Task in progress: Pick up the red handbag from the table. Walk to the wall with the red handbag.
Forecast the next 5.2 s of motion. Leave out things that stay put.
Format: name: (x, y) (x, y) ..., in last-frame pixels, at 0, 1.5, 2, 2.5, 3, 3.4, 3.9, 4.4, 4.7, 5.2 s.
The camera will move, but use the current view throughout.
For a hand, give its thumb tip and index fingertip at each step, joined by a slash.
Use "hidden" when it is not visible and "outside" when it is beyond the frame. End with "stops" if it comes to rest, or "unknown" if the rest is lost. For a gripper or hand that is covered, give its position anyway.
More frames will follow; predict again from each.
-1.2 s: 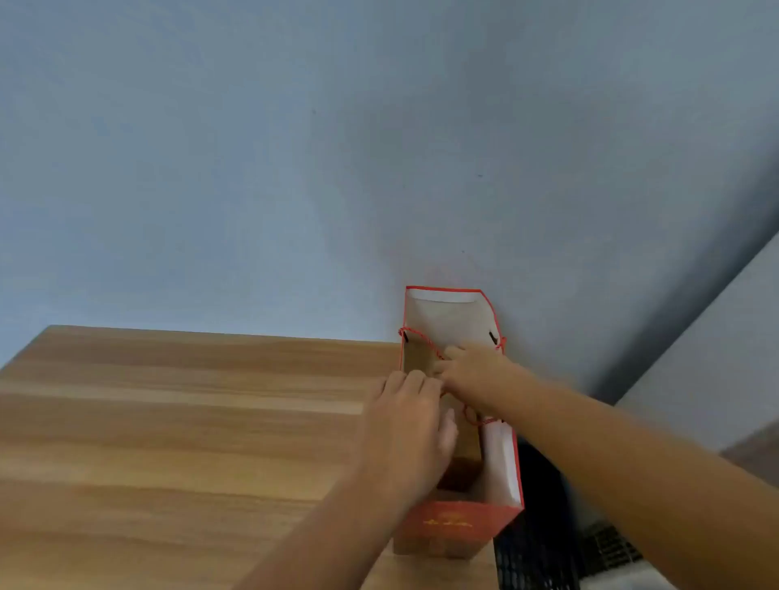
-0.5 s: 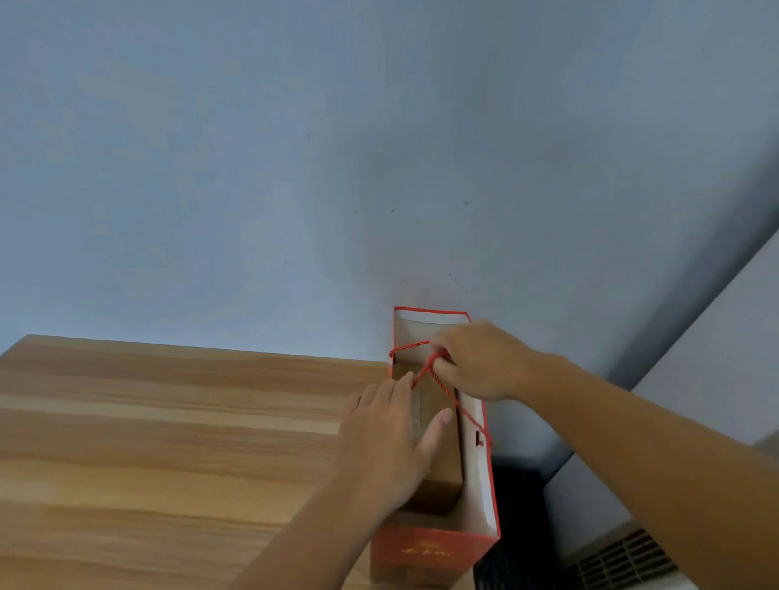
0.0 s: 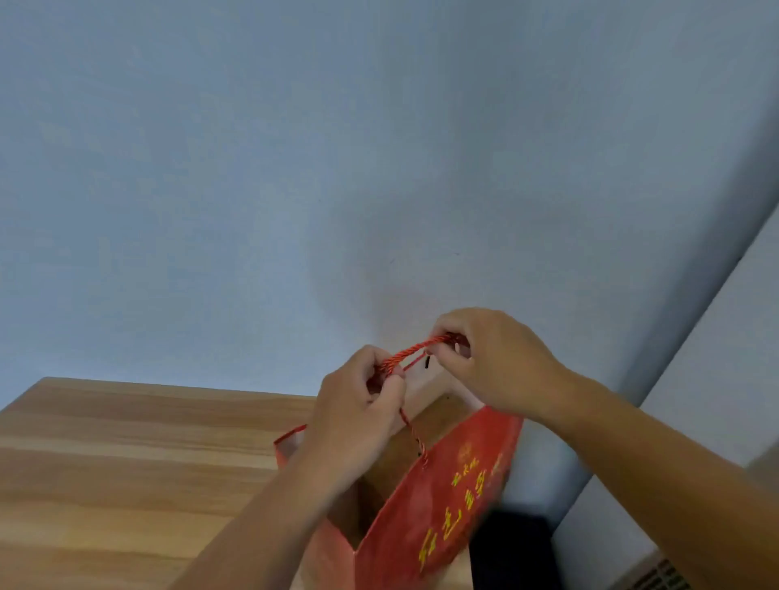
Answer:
red paper gift bag: (414, 487) hidden hidden hidden hidden hidden outside outside outside outside

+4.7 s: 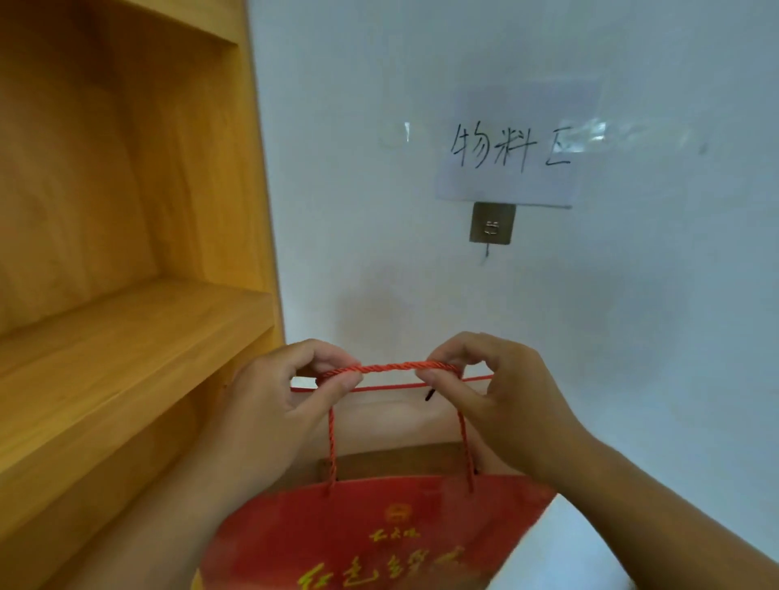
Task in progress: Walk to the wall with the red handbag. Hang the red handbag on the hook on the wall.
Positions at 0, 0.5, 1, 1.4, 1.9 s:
red paper gift bag: (389, 511) (476, 424) (456, 327) (451, 306) (464, 318)
left hand: (361, 375)/(357, 371) (446, 308)/(446, 312) (446, 274)/(446, 281) (452, 244)/(454, 249) (465, 254)/(463, 262)
right hand: (423, 373)/(425, 380) (509, 310)/(504, 319) (486, 271)/(488, 286) (489, 238)/(491, 250) (495, 248)/(501, 261)

